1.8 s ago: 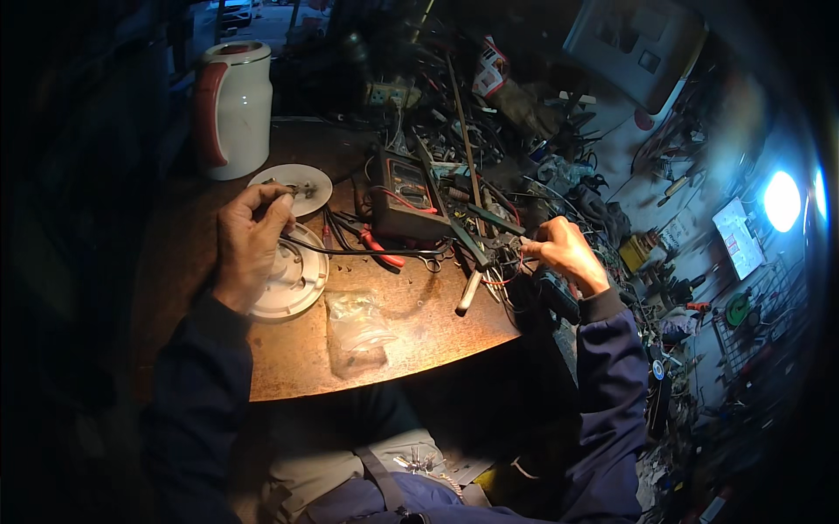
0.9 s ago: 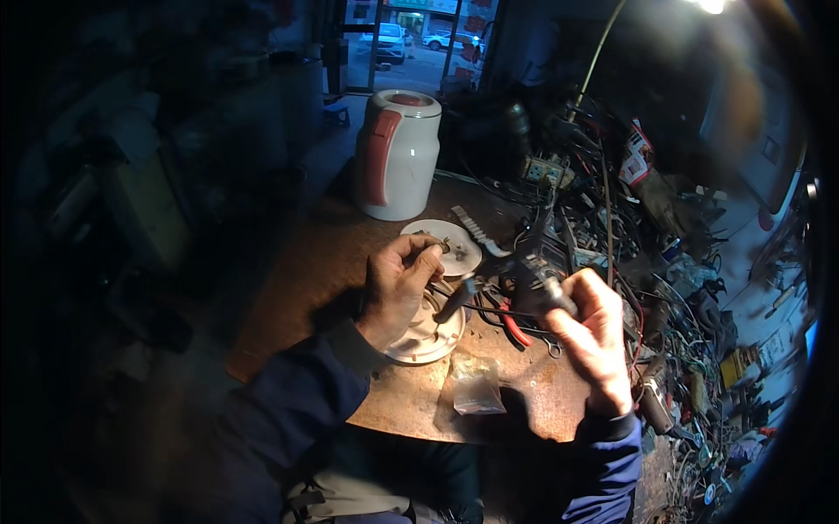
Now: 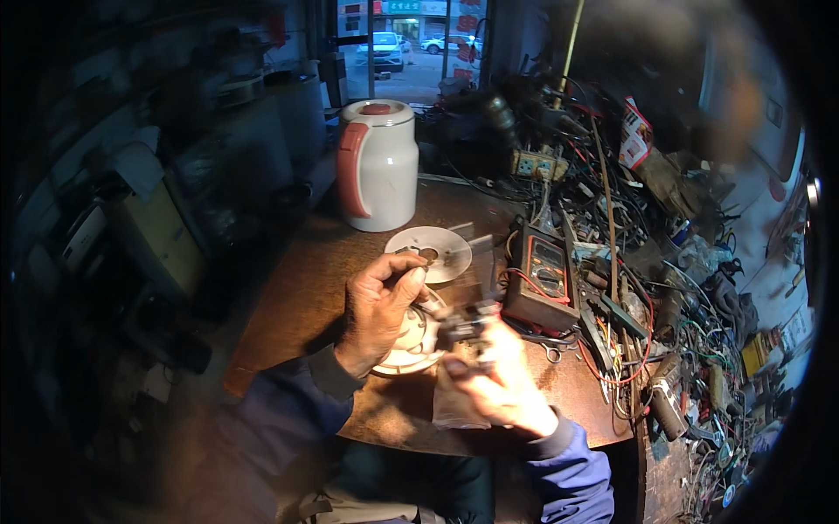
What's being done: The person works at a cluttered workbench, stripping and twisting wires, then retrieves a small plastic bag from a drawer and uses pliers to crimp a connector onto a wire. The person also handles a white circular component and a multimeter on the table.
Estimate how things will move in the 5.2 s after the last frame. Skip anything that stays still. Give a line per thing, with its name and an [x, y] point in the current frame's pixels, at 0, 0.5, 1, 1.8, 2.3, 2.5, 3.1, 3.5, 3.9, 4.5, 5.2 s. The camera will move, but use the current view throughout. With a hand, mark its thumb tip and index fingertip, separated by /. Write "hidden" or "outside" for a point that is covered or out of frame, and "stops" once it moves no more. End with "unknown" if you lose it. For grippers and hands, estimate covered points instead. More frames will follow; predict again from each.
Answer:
metal wire stripper crimping pliers: [465, 325] [609, 234] hidden [625, 150] [490, 285] [525, 280] [481, 313] stops
black power cord with terminal end: [435, 316] [447, 327] [455, 333] [444, 325] [442, 321] [441, 324] [434, 333] [430, 335] stops
gooseneck work lamp: [575, 29] [575, 29] outside [554, 44] [547, 16] stops
left hand: [419, 274]/[423, 265] [432, 284]/[437, 281] [441, 293]/[446, 286] [426, 281]/[430, 276] [431, 284]/[437, 280] [415, 274]/[420, 268] [410, 268]/[416, 259] [413, 273]/[420, 266] [412, 275]/[422, 269] stops
right hand: [449, 364]/[449, 319] [572, 261]/[577, 260] outside [659, 33]/[666, 14] [514, 303]/[516, 279] [519, 320]/[526, 304] [501, 345]/[511, 320] [504, 344]/[511, 314] [507, 338]/[512, 314] stops

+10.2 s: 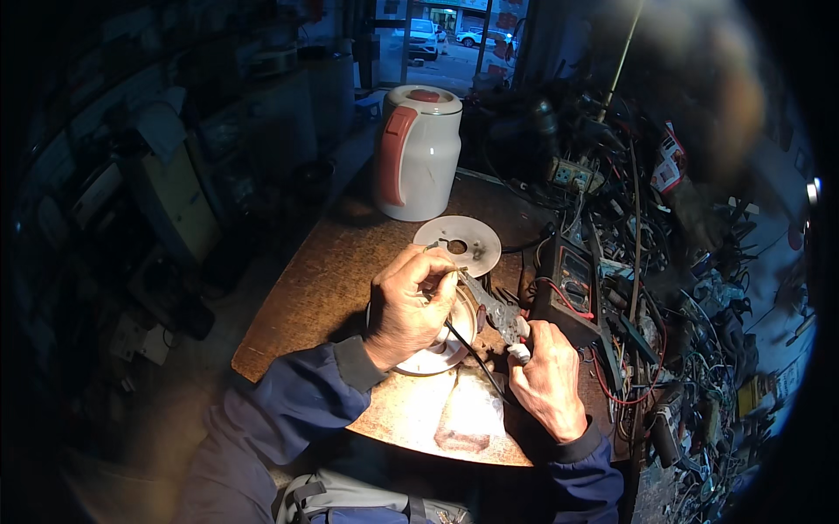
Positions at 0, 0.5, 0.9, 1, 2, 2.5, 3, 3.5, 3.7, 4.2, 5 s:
right hand: [523, 356]/[532, 331] [517, 361]/[528, 344] [514, 361]/[527, 347] [515, 362]/[526, 346] [524, 356]/[531, 337] [523, 358]/[529, 334] [519, 359]/[528, 338] [520, 353]/[529, 333] [525, 354]/[534, 332] [536, 342]/[554, 315] [543, 339]/[561, 310]

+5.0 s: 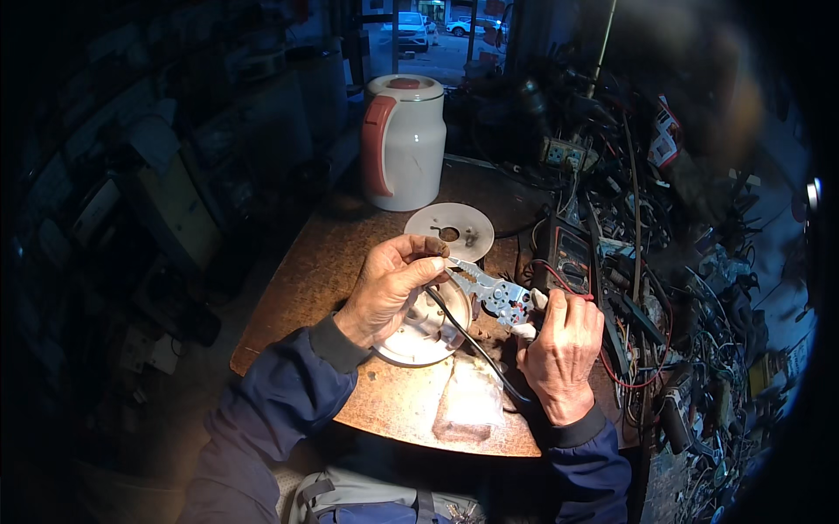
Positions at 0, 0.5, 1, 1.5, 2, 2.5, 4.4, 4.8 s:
black power cord with terminal end: [454, 322] [453, 321] [454, 326] [455, 323] [452, 324] [450, 333] [447, 342] [448, 342]
left hand: [439, 263]/[442, 249] [438, 265]/[442, 246] [444, 268]/[449, 251] [445, 265]/[449, 253] [440, 264]/[450, 257] [438, 266]/[451, 271] [438, 272]/[451, 275] [438, 273]/[447, 277]
right hand: [541, 323]/[558, 292] [533, 327]/[554, 294] [537, 334]/[551, 298] [531, 335]/[544, 306] [532, 333]/[542, 302] [540, 336]/[543, 301] stops

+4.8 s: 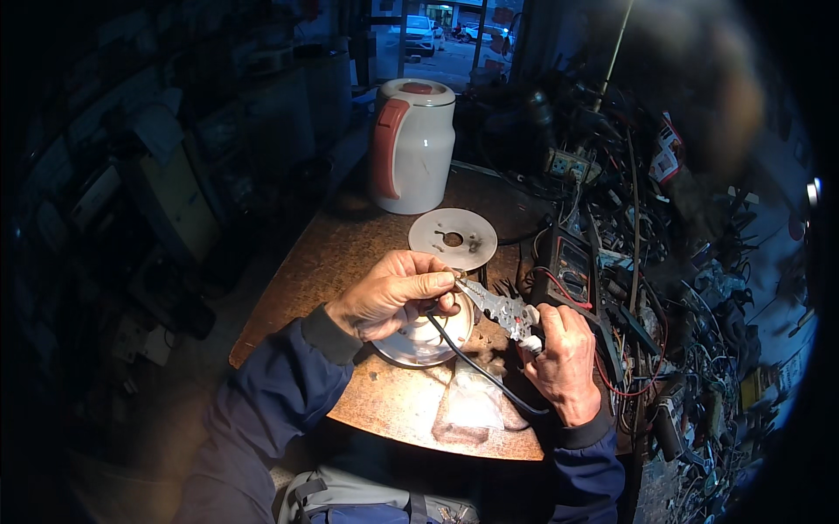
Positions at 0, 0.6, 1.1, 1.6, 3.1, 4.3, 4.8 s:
left hand: [444, 277]/[453, 281] [444, 276]/[457, 276] [446, 269]/[455, 272] [447, 271]/[457, 271] [452, 277]/[455, 270] [442, 273]/[440, 264] [447, 275]/[448, 267]
right hand: [535, 347]/[541, 311] [539, 347]/[544, 325] [536, 348]/[543, 312] [534, 349]/[541, 317] [528, 351]/[538, 319] [519, 357]/[529, 337] [522, 357]/[532, 339]

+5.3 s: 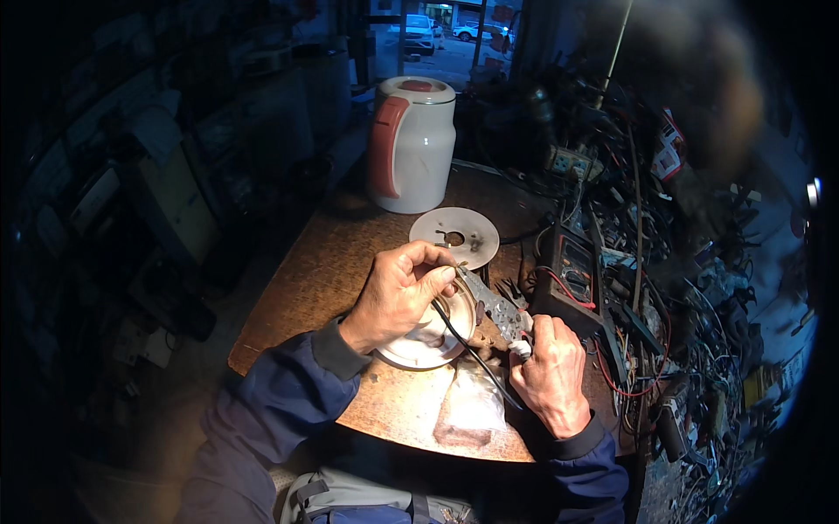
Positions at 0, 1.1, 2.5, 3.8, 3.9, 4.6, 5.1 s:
metal wire stripper crimping pliers: [503, 316] [501, 309] [477, 283] [465, 297] stops
black power cord with terminal end: [456, 335] [453, 338] [466, 352] stops
left hand: [451, 271]/[454, 265] [450, 275]/[457, 271] [465, 304]/[473, 296] [465, 313]/[472, 314] [465, 312]/[473, 310] [458, 317]/[473, 297] [464, 320]/[478, 303]
right hand: [525, 353]/[535, 332] [524, 352]/[540, 309] [500, 335]/[530, 277] [483, 343]/[515, 291] [483, 344]/[514, 290] [485, 343]/[510, 301] [485, 340]/[509, 303]

